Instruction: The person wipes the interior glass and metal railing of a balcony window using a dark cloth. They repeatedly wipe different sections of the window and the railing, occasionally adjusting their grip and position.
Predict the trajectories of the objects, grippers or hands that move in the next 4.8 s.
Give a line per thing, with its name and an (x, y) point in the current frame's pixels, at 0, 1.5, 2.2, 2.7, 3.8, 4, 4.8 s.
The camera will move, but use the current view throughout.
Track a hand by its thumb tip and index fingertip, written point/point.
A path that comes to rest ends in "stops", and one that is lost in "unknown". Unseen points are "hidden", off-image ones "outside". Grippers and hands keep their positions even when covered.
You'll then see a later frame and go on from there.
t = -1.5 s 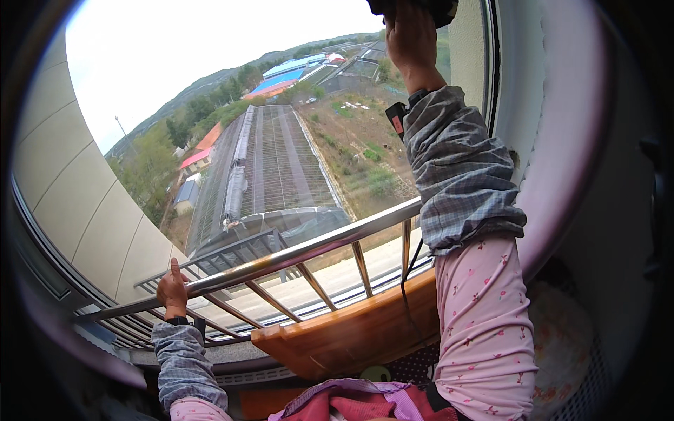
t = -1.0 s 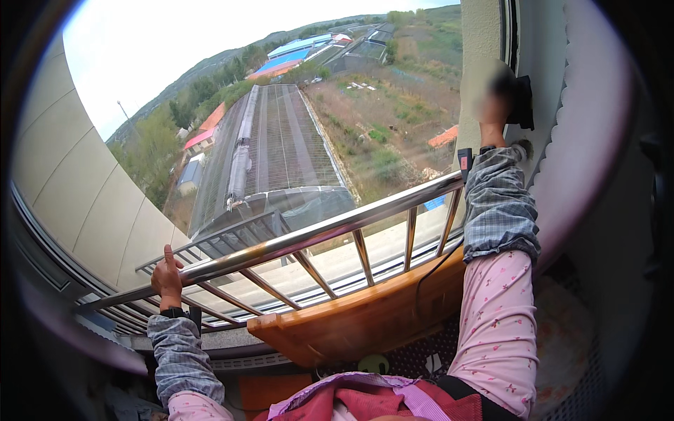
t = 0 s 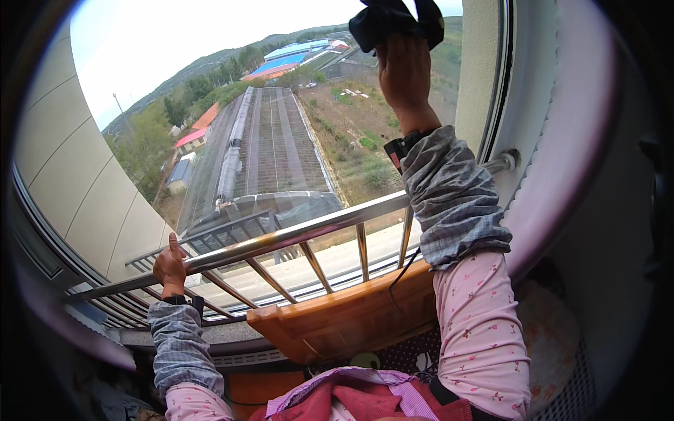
dark navy cleaning cloth: (395, 23) (435, 80) (452, 168) (392, 192) outside (474, 34) (162, 29)
right hand: (378, 51)/(385, 41) (415, 95)/(422, 84) (440, 183)/(446, 169) (389, 209)/(387, 193) (350, 7)/outside (456, 27)/(461, 29) (169, 40)/(161, 40)

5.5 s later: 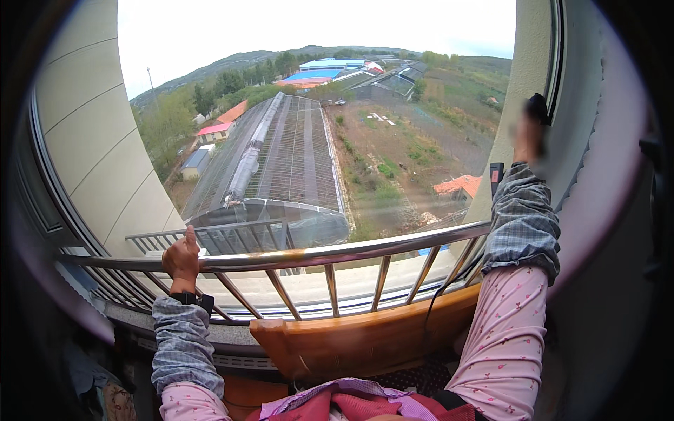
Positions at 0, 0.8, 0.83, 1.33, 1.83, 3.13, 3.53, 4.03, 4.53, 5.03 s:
dark navy cleaning cloth: (537, 109) (248, 80) (261, 73) (481, 103) (302, 173) outside outside outside outside (160, 404)
left hand: (189, 227)/(194, 250) (195, 228)/(195, 248) (194, 228)/(194, 249) (193, 225)/(196, 246) (195, 223)/(198, 239) outside outside outside (152, 405)/(159, 404) (157, 405)/(164, 405)
right hand: (520, 102)/(526, 109) (248, 115)/(230, 101) (263, 108)/(244, 93) (456, 98)/(465, 92) (313, 198)/(310, 175) outside outside outside (160, 418)/(161, 414) (155, 400)/(154, 398)

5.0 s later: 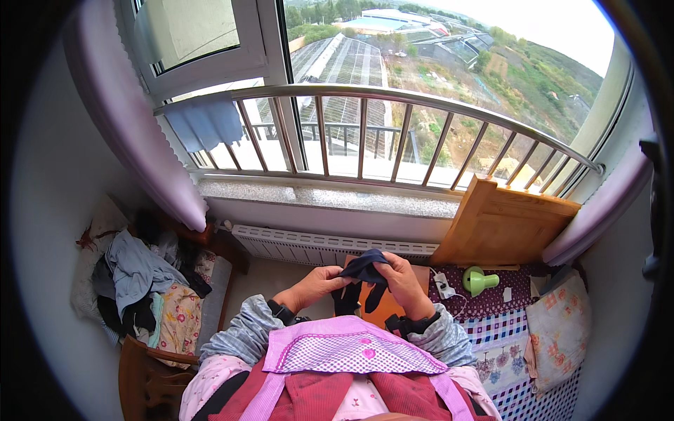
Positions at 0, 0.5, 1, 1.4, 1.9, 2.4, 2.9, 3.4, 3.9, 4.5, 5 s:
dark navy cleaning cloth: (363, 274) (296, 195) (307, 206) (352, 181) (400, 88) (339, 84) (304, 87) (418, 91) (405, 93) (526, 125) (535, 130)
left hand: (347, 280)/(353, 279) (289, 191)/(297, 186) (283, 159)/(292, 149) (285, 78)/(281, 86) (289, 80)/(281, 94) (287, 81)/(281, 96) (287, 79)/(281, 92) (280, 84)/(273, 93) (310, 90)/(295, 96) (306, 88)/(295, 95) (304, 87)/(294, 94)
right hand: (375, 262)/(365, 262) (326, 240)/(334, 228) (318, 200)/(322, 194) (364, 171)/(369, 164) (393, 82)/(407, 91) (337, 92)/(342, 83) (294, 95)/(296, 82) (412, 93)/(421, 96) (392, 94)/(400, 92) (523, 124)/(527, 126) (532, 126)/(536, 139)

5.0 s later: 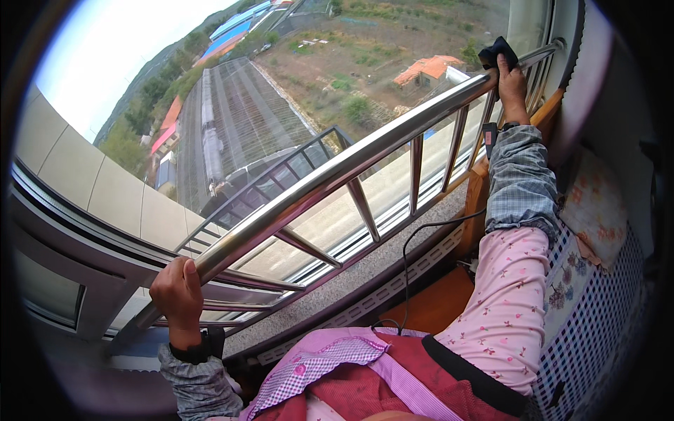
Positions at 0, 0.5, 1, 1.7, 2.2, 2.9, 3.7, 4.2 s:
dark navy cleaning cloth: (498, 55) (394, 151) (467, 115) (449, 176) (462, 123) (430, 139) (421, 183) (395, 169)
left hand: (188, 260)/(188, 268) (195, 248)/(189, 264) (196, 253)/(191, 265) (193, 260)/(190, 268) (199, 251)/(192, 268) (203, 250)/(193, 268) (204, 249)/(195, 267) (206, 245)/(196, 264)
right hand: (495, 53)/(502, 64) (395, 174)/(401, 154) (448, 116)/(456, 114) (439, 178)/(443, 172) (449, 128)/(458, 122) (407, 145)/(415, 134) (411, 186)/(409, 177) (364, 182)/(369, 165)

